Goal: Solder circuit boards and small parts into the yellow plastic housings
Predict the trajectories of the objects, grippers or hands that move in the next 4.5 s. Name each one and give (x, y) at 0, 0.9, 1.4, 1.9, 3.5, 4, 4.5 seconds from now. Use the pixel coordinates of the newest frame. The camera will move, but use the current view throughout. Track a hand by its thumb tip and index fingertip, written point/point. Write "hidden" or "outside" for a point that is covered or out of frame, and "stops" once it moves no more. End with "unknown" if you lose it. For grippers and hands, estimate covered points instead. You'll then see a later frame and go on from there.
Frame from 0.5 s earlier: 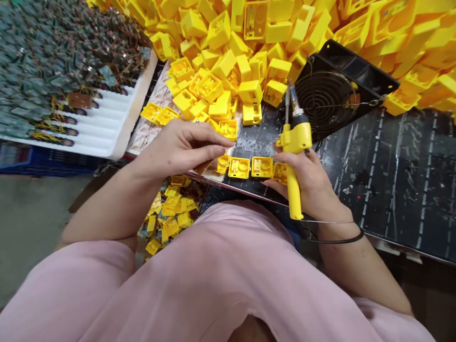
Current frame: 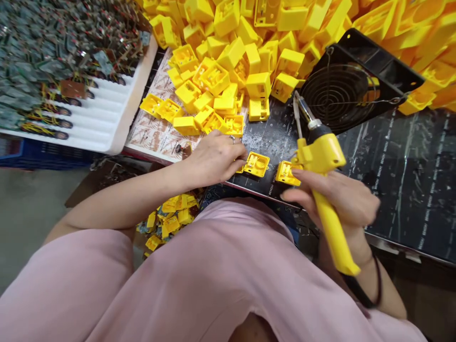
yellow soldering gun: (321, 171) (318, 225) (341, 216) (334, 207) (330, 200) (326, 210) (345, 191)
right hand: (285, 186)/(290, 170) (294, 217)/(299, 219) (325, 219)/(320, 218) (310, 201)/(330, 187) (304, 203)/(318, 181) (305, 206)/(311, 187) (306, 206)/(327, 172)

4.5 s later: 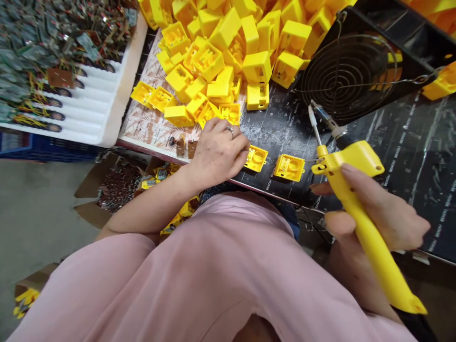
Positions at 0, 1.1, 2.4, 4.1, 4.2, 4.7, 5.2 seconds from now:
yellow soldering gun: (349, 190) (287, 148) (291, 156) (238, 136) (245, 143) (259, 144) (263, 142)
yellow plastic housing: (256, 159) (211, 119) hidden hidden hidden hidden hidden
yellow plastic housing: (289, 168) (257, 163) (259, 164) (220, 153) (226, 157) (232, 159) (231, 162)
bunch of green circuit boards with wires: hidden hidden hidden hidden (116, 46) (144, 80) (140, 89)
left hand: (246, 146)/(242, 148) (211, 133)/(219, 118) unknown
right hand: (304, 204)/(330, 167) (258, 172)/(263, 151) (260, 168)/(269, 146) (224, 162)/(219, 152) (230, 166)/(225, 155) (239, 170)/(235, 154) (238, 177)/(238, 153)

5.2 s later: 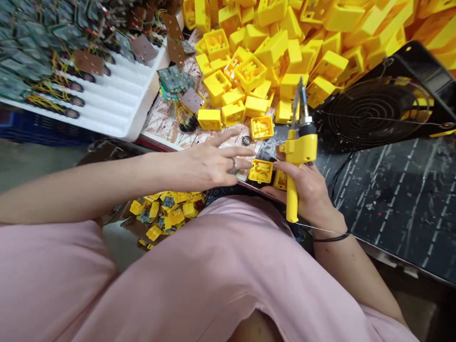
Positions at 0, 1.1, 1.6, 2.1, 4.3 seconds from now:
yellow soldering gun: (298, 157) (334, 164) (325, 197) (317, 227) hidden
yellow plastic housing: (261, 171) (261, 171) (255, 169) (256, 169) (249, 170)
left hand: (229, 169)/(233, 182) (240, 160)/(238, 162) (241, 166)/(238, 169) (242, 168)/(237, 169) (240, 155)/(239, 159)
right hand: (265, 186)/(271, 164) (284, 182)/(295, 172) unknown

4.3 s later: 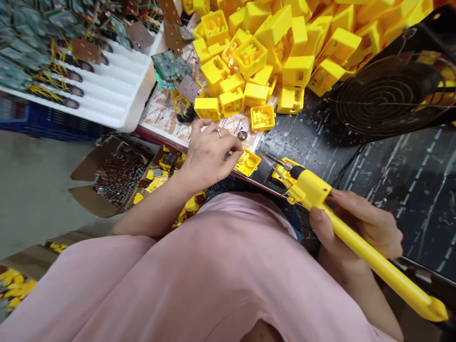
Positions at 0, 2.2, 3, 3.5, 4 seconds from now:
yellow soldering gun: hidden (313, 151) (318, 145) (318, 143) (286, 147)
yellow plastic housing: (247, 162) (240, 151) (259, 157) (259, 157) (260, 164)
yellow plastic housing: (285, 171) (281, 168) (293, 161) stops
bunch of green circuit boards with wires: (175, 75) (175, 75) (187, 63) (165, 70) (165, 70)
left hand: (238, 146)/(237, 150) (234, 135)/(237, 135) (246, 116)/(243, 109) unknown

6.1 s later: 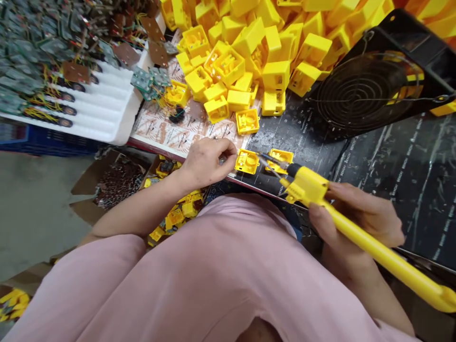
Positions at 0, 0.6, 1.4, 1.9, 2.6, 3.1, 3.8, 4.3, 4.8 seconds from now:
yellow soldering gun: (331, 209) (299, 216) (321, 205) (310, 216) (348, 196) (346, 174) (306, 154) stops
yellow plastic housing: (247, 161) (247, 161) (245, 163) (248, 162) (248, 163) (247, 164) (173, 94) (137, 158) hidden
yellow plastic housing: (280, 161) (280, 161) (280, 161) (280, 161) (280, 161) (280, 161) (269, 164) stops
small green circuit board with wires: (224, 158) (224, 160) (221, 159) hidden hidden (220, 168) (191, 122) (169, 155) hidden
left hand: (232, 156)/(232, 157) (232, 156)/(232, 156) (232, 160)/(233, 163) (232, 163)/(230, 166) (233, 163)/(230, 164) (216, 169)/(220, 164) (183, 123)/(189, 107) (136, 153)/(145, 139) (190, 121)/(199, 111)
right hand: (300, 199)/(328, 179) (279, 202)/(289, 209) (299, 199)/(320, 181) (285, 208)/(296, 212) (328, 198)/(366, 163) (316, 181)/(327, 160) (269, 176)/(281, 156) stops

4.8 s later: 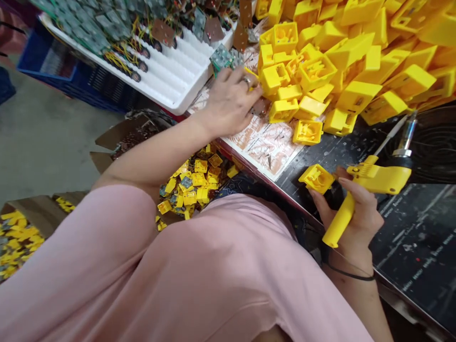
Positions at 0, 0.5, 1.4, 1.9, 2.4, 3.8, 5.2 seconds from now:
yellow soldering gun: (363, 185) (367, 183) (360, 187) (393, 218) (395, 263) (385, 266) (406, 267)
yellow plastic housing: (317, 179) (317, 180) (314, 183) (304, 178) stops
small green circuit board with wires: hidden (254, 128) (269, 151) (276, 161) (279, 173) hidden hidden
left hand: (252, 113)/(260, 106) (252, 124)/(249, 131) (284, 155)/(278, 156) (290, 164)/(285, 166) (292, 171)/(285, 175) (294, 170)/(283, 173) (293, 170)/(281, 170)
right hand: (306, 191)/(338, 177) (307, 192)/(343, 179) (304, 194)/(331, 181) (326, 212)/(350, 203) (367, 248)/(407, 239) (361, 250)/(367, 260) (367, 248)/(384, 260)

